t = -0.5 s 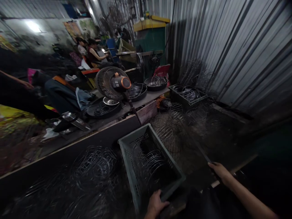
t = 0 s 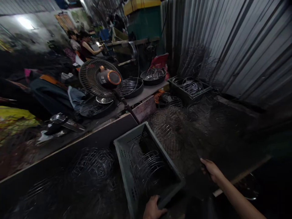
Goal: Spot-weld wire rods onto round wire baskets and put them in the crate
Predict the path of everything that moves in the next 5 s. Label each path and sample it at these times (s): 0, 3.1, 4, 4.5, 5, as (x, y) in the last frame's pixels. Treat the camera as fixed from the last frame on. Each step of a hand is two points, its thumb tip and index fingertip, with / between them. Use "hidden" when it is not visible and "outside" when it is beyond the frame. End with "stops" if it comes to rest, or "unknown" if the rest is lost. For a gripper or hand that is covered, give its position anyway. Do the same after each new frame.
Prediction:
long metal pole: (194, 146) (217, 167) (202, 144) (199, 142) (205, 149)
grey-green plastic crate: (147, 165) (144, 173) (148, 168) (149, 165) (149, 167)
round wire basket: hidden (138, 147) (139, 154) stops
left hand: (166, 211)/(161, 197) (125, 152)/(127, 146) (156, 196)/(155, 193) (155, 194)/(154, 193) (155, 194)/(153, 194)

